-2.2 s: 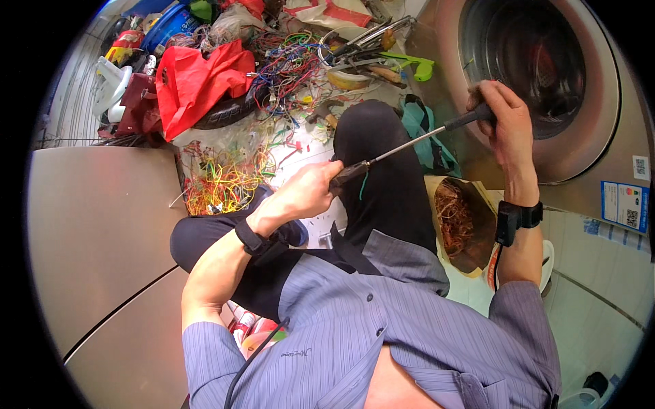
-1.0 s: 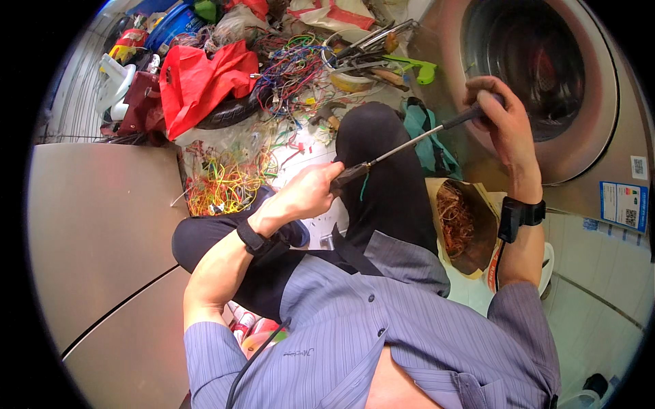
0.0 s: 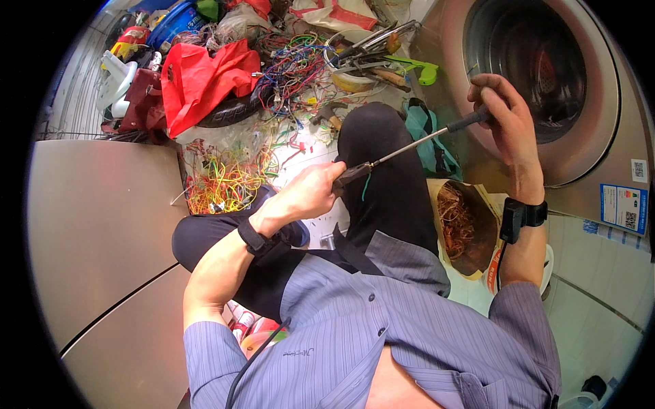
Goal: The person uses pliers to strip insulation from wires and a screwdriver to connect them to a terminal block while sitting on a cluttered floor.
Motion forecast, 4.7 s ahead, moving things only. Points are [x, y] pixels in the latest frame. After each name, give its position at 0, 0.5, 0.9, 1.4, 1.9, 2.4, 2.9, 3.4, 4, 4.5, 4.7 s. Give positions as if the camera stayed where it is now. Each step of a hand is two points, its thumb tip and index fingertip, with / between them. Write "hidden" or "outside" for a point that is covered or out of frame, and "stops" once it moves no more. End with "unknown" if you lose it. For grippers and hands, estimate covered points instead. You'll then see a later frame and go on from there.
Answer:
pliers with blue and yellow handles: [340, 181] [337, 181] [337, 182] [333, 182] [287, 176] [268, 167] [262, 159] [266, 164] [282, 174] stops
long black-handled screwdriver: [440, 132] [457, 153] [433, 152] [407, 150] [383, 150] [336, 162] [336, 157] [339, 146] [327, 138] [316, 130] [316, 135]
short green wire: [365, 185] [364, 183] [364, 185] [359, 181] [300, 141] [264, 132] [267, 124] hidden hidden hidden hidden
small brass terminal: [369, 166] [367, 164] [366, 164] [362, 158] hidden hidden hidden hidden [277, 130] [275, 90] [279, 90]
left hand: [336, 188]/[336, 179] [336, 192]/[335, 181] [339, 193]/[336, 180] [338, 198]/[340, 184] [306, 176]/[299, 176] [285, 164]/[278, 169] [279, 154]/[276, 158] [283, 157]/[283, 161] [294, 180]/[306, 162] [297, 174]/[301, 169] [295, 171]/[298, 168]
right hand: [483, 93]/[475, 78] [466, 95]/[460, 80] [377, 165]/[377, 159] [369, 164]/[371, 156] [303, 117]/[311, 108] [263, 141]/[277, 136] [270, 128]/[282, 129] [275, 107]/[279, 97] [278, 133]/[278, 133] [282, 87]/[272, 86] [282, 89]/[271, 88]

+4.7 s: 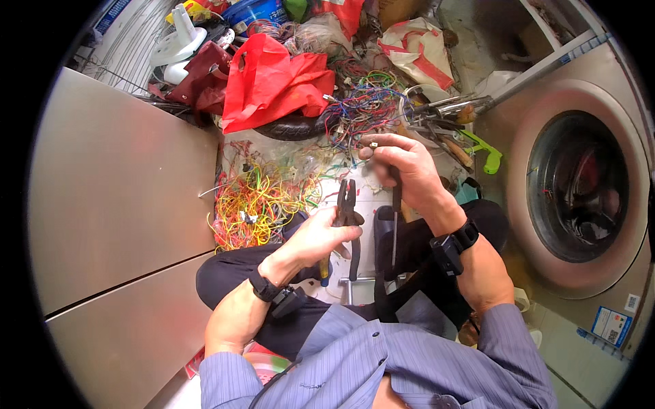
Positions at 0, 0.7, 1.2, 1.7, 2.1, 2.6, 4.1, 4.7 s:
pliers with blue and yellow handles: [345, 223] [345, 213] [394, 247] [421, 213] [465, 196] [493, 183] [277, 134] [302, 183]
long black-handled screwdriver: [396, 208] [394, 201] [537, 271] [491, 261] hidden hidden [346, 233] [328, 236]
left hand: [361, 231]/[361, 226] [364, 228]/[362, 223] [360, 196]/[360, 189] [341, 147]/[340, 142] [353, 156]/[351, 149] [347, 169]/[347, 161] [288, 140]/[290, 130] [297, 110]/[312, 116]
right hand: [378, 148]/[364, 139] [383, 140]/[364, 144] [522, 110]/[501, 107] [477, 202]/[475, 203] [468, 197]/[468, 201] [470, 205]/[470, 205] [338, 209]/[347, 204] [319, 182]/[319, 167]

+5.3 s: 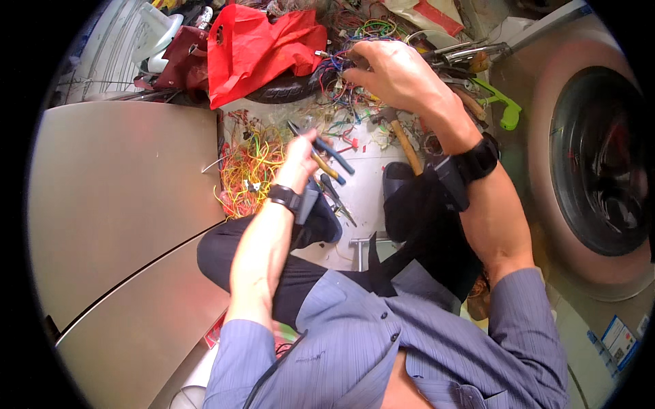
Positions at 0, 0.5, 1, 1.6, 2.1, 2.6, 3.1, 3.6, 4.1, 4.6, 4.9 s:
pliers with blue and yellow handles: [319, 151] [353, 191] stops
short red wire: [346, 149] [346, 149] [346, 149] hidden hidden hidden [364, 125] [340, 52] [311, 58] [300, 65] [304, 60]
left hand: [313, 130]/[320, 133] [350, 179]/[351, 183] [344, 169]/[337, 169] [351, 142]/[346, 145] [343, 118]/[345, 118] [362, 125]/[362, 120] [360, 121]/[358, 119] [334, 57]/[338, 56] [302, 64]/[304, 61] [287, 63]/[288, 65] [302, 67]/[303, 68]
right hand: [350, 73]/[362, 65] [375, 67]/[388, 63] [371, 70]/[385, 66] [371, 82]/[388, 77] [383, 76]/[396, 75] [392, 76]/[398, 66] [396, 76]/[402, 67] [343, 71]/[343, 61] [332, 71]/[342, 70] [315, 76]/[325, 83] [320, 68]/[334, 70]

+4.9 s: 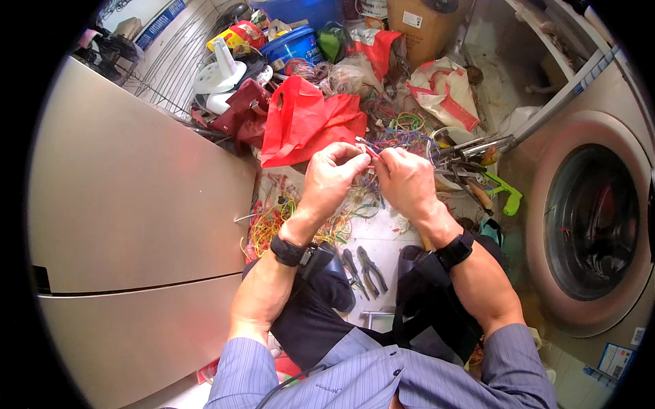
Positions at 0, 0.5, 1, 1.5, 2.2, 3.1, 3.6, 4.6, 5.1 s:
short red wire: [370, 153] [366, 160] [351, 154] [362, 156] [352, 169] [353, 170] [351, 179] [360, 158] [352, 154]
left hand: [365, 157]/[364, 158] [357, 155]/[357, 148] [329, 140]/[329, 141] [349, 163]/[351, 169] [345, 184]/[343, 189] [281, 173]/[276, 177] [345, 168]/[351, 165] [352, 159]/[352, 154] [337, 142]/[343, 144]
right hand: [376, 160]/[386, 163] [371, 170]/[379, 170] [368, 166]/[376, 168] [372, 160]/[381, 159] [367, 174]/[374, 172] [360, 170]/[358, 182] [356, 176]/[354, 191] [357, 177]/[360, 195] [362, 193]/[363, 184]

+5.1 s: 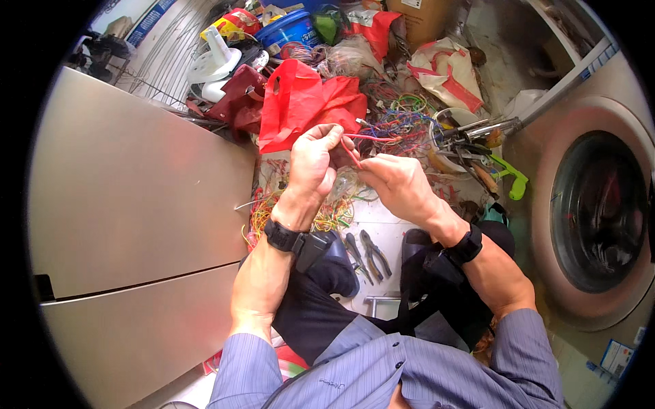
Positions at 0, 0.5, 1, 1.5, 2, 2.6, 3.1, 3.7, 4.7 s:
short red wire: [350, 137] [349, 136] [338, 134] [354, 155] [345, 157] [349, 156] [351, 153] [365, 170] [350, 150]
left hand: [334, 125]/[341, 127] [332, 128]/[337, 126] [325, 128]/[330, 125] [350, 145]/[354, 149] [344, 139]/[349, 147] [340, 144]/[344, 153] [341, 146]/[347, 145] [361, 172]/[360, 167] [335, 150]/[343, 154]
right hand: [361, 176]/[362, 167] [350, 173]/[354, 166] [395, 126]/[389, 118] [370, 167]/[374, 162] [363, 173]/[366, 171] [383, 164]/[388, 164] [387, 157]/[383, 156] [368, 177]/[368, 181] [383, 156]/[383, 157]

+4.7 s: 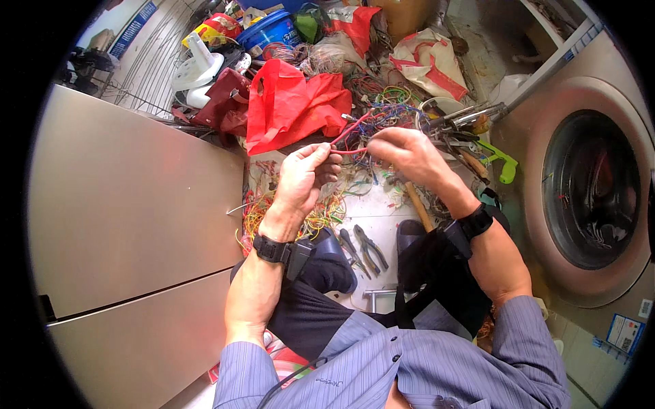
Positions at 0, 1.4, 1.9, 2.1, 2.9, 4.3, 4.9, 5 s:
short red wire: [338, 144] [313, 166] [387, 125] [386, 109] [342, 120] [407, 185] [421, 206] [420, 208]
silver utility blade: hidden hidden hidden hidden hidden [440, 165] [421, 233] [420, 232]
left hand: [323, 145]/[332, 148] [302, 97]/[314, 107] [375, 129]/[390, 143] [368, 126]/[379, 134] [340, 145]/[350, 142] [389, 207]/[394, 210] [410, 232]/[414, 231] [409, 232]/[413, 231]
right hand: [371, 147]/[371, 148] [350, 165]/[344, 167] [397, 100]/[393, 113] [447, 75]/[439, 84] [422, 200]/[423, 199] [447, 180]/[443, 172] [436, 246]/[431, 229] [435, 246]/[429, 229]

